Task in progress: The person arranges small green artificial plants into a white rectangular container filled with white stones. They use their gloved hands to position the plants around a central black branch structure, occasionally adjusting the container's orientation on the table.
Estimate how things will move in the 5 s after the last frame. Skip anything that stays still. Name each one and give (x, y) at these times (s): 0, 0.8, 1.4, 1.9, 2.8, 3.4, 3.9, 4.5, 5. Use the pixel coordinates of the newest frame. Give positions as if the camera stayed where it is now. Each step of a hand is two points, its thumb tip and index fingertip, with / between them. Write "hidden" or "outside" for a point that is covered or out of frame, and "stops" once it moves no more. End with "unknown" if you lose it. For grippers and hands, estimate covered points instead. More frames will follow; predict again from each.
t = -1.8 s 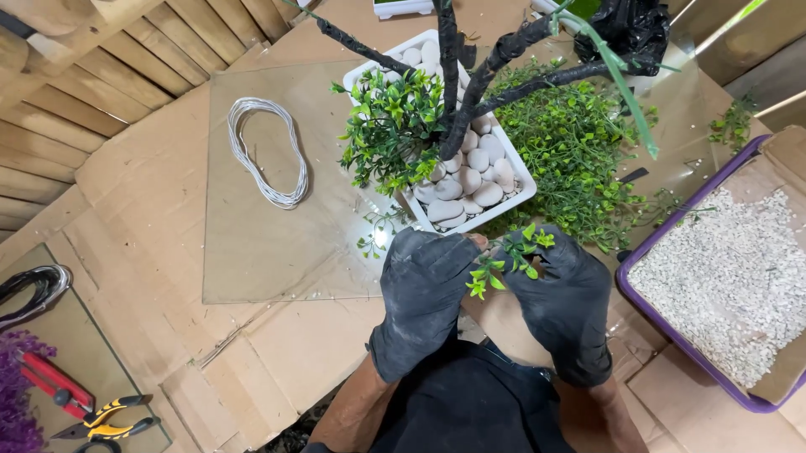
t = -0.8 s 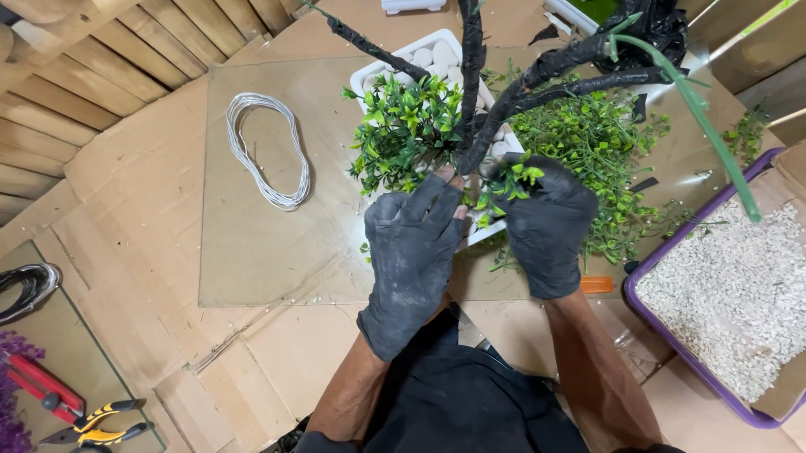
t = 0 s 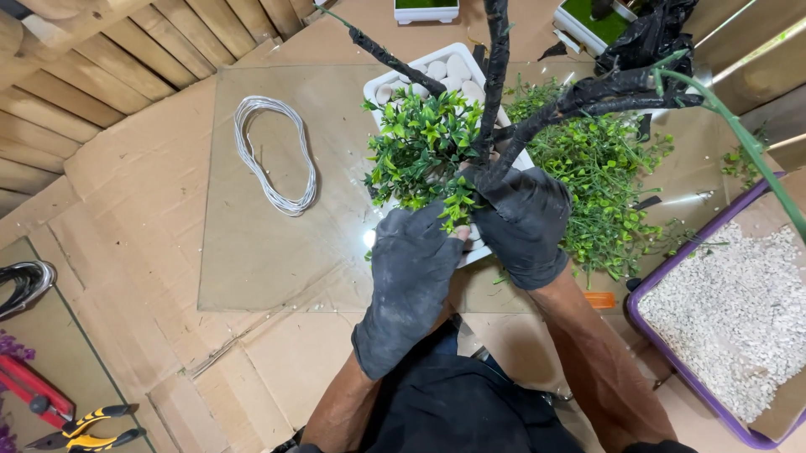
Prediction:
green leafy artificial sprig: (461, 201) (467, 193) (475, 187) (473, 186) (474, 186) (461, 192) (448, 194) (442, 182) (442, 179)
left hand: (441, 236)/(427, 225) (443, 221)/(436, 212) (424, 221)/(435, 220) (456, 234)/(454, 223) (460, 232)/(457, 224) (445, 209)/(443, 185) (439, 202)/(438, 182) (427, 203)/(436, 182) (425, 209)/(434, 192)
right hand: (468, 183)/(490, 170) (497, 196)/(517, 183) (498, 186)/(523, 176) (460, 172)/(487, 156) (471, 197)/(505, 168) (486, 187)/(488, 167) (474, 191)/(463, 165) (467, 181)/(457, 152) (463, 180)/(467, 157)

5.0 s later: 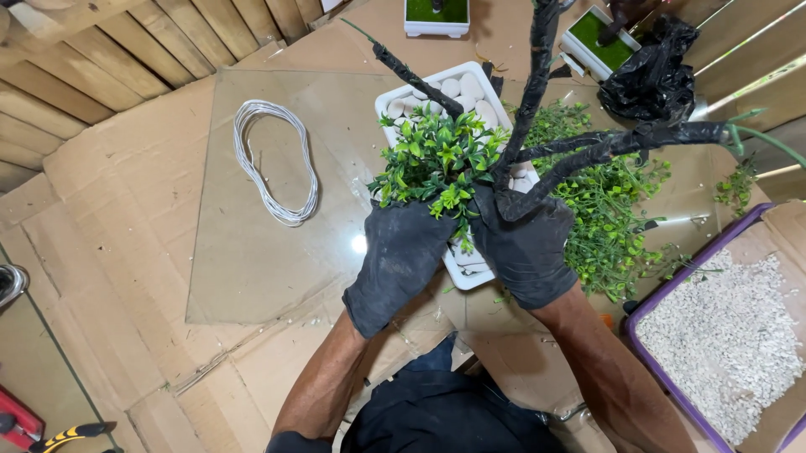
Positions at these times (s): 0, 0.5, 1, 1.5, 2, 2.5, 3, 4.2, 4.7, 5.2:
green leafy artificial sprig: (455, 201) (463, 218) stops
left hand: (434, 229)/(443, 212) (425, 248)/(419, 218) (437, 263)/(423, 236) (463, 286)/(447, 257) (465, 287)/(444, 256) (460, 286)/(446, 257) (463, 286)/(450, 260) (449, 296)/(435, 271) (385, 304)/(360, 282) (404, 284)/(383, 261)
right hand: (475, 202)/(481, 181) (551, 250)/(554, 231) (518, 315)/(531, 306) (500, 320)/(510, 311) (502, 317)/(512, 307) (504, 313)/(502, 299) (505, 313)/(499, 302) (498, 316)/(509, 305) (506, 321)/(516, 317) (516, 326)/(524, 320)

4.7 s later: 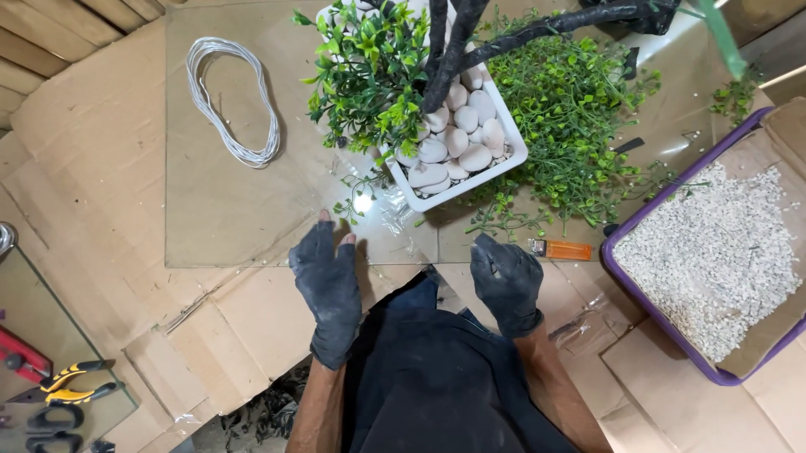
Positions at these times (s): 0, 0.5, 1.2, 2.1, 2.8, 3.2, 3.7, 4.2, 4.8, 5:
thin small-leaved artificial stem: hidden hidden hidden hidden hidden hidden hidden hidden (658, 124) (694, 110)
left hand: (351, 238)/(324, 217) (366, 215)/(343, 193) (363, 218)/(349, 198) (359, 221)/(348, 205) (594, 249)/(611, 211) (543, 233)/(551, 206) (533, 239)/(538, 210) (526, 238)/(540, 210) (528, 236)/(541, 198) (525, 239)/(534, 211)
right hand: (471, 246)/(483, 243) (482, 252)/(491, 246) (623, 211)/(638, 201) (666, 179)/(662, 175) (591, 152)/(611, 126) (602, 168)/(612, 165) (582, 154)/(592, 142) (602, 144)/(612, 134) (745, 120)/(719, 125) outside/(788, 134)

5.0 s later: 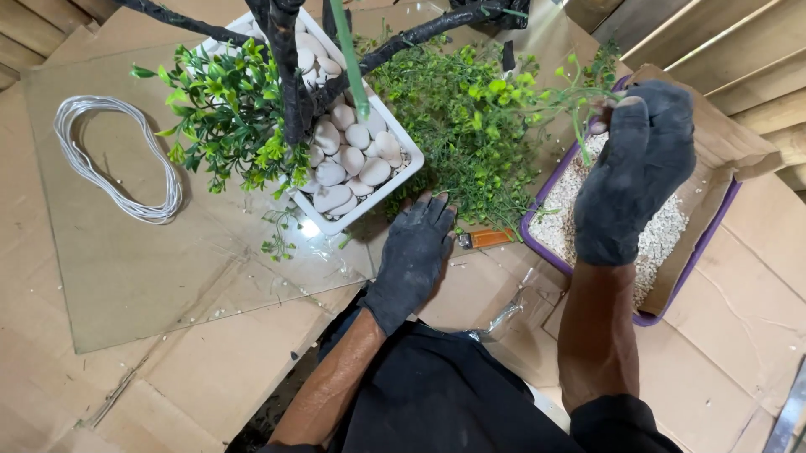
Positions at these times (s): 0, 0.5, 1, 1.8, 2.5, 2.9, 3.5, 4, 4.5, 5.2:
green leafy artificial sprig: hidden hidden hidden (493, 140) (512, 158) (488, 189) (476, 195) (467, 196) (471, 203) (458, 227)
left hand: (451, 236)/(454, 208) (457, 237)/(459, 212) (445, 239)/(445, 212) (484, 221)/(457, 183) (469, 204)/(457, 187) (467, 205)/(456, 193) (452, 196)/(442, 188) (444, 202)/(451, 206) (449, 235)/(440, 215) (415, 224)/(405, 199)
right hand: (636, 101)/(617, 106) (473, 161)/(470, 154) (499, 148)/(504, 138) (517, 139)/(539, 131) (544, 117)/(556, 113) (485, 193)/(506, 151) (470, 213)/(463, 205) (526, 152)/(538, 130) (482, 208)/(483, 165) (469, 205)/(481, 189)

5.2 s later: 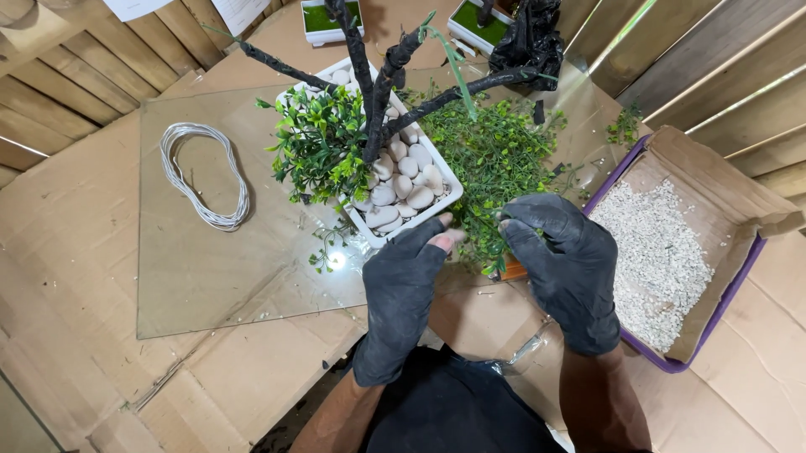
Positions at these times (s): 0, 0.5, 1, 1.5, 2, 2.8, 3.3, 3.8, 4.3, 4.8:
green leafy artificial sprig: (489, 242) (494, 258) (498, 264) (494, 231) (485, 217) (498, 254) (475, 233) (470, 218) (465, 223) (460, 228)
left hand: (451, 236)/(444, 215) (477, 236)/(467, 213) (482, 246)/(473, 223) (476, 250)/(461, 221) (468, 248)/(444, 203) (459, 254)/(436, 216) (449, 237)/(439, 213) (454, 230)/(444, 211) (445, 236)/(434, 224) (450, 250)/(443, 234)
right hand: (499, 223)/(510, 210) (484, 236)/(496, 213) (482, 238)/(496, 209) (491, 228)/(500, 198) (478, 234)/(487, 219) (493, 244)/(489, 221) (453, 262)/(475, 221) (451, 243)/(467, 223) (454, 253)/(466, 237) (460, 244)/(474, 233)

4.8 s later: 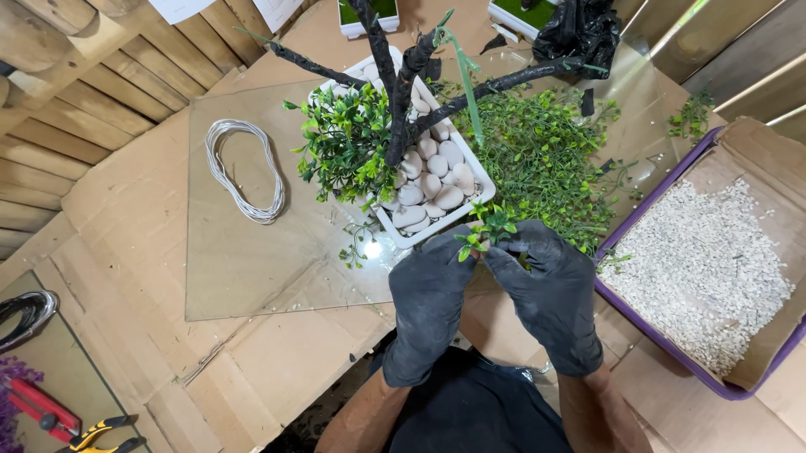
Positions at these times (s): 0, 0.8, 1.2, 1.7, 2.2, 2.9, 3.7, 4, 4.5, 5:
green leafy artificial sprig: (489, 232) (501, 256) (492, 257) (518, 227) (513, 234) (505, 241) (485, 237) (484, 230) (458, 239) (460, 241)
left hand: (477, 253)/(470, 236) (482, 251)/(473, 233) (471, 256)/(465, 234) (486, 251)/(468, 225) (467, 242)/(443, 230) (452, 250)/(453, 239) (449, 236)/(434, 231) (443, 240)/(431, 231) (421, 251)/(407, 242) (424, 249)/(415, 238)
right hand: (488, 248)/(503, 237) (483, 249)/(500, 233) (480, 251)/(496, 229) (476, 244)/(484, 254) (465, 253)/(477, 248) (454, 250)/(478, 223) (458, 247)/(466, 233) (450, 246)/(465, 231) (432, 262)/(445, 242) (436, 235)/(446, 238)

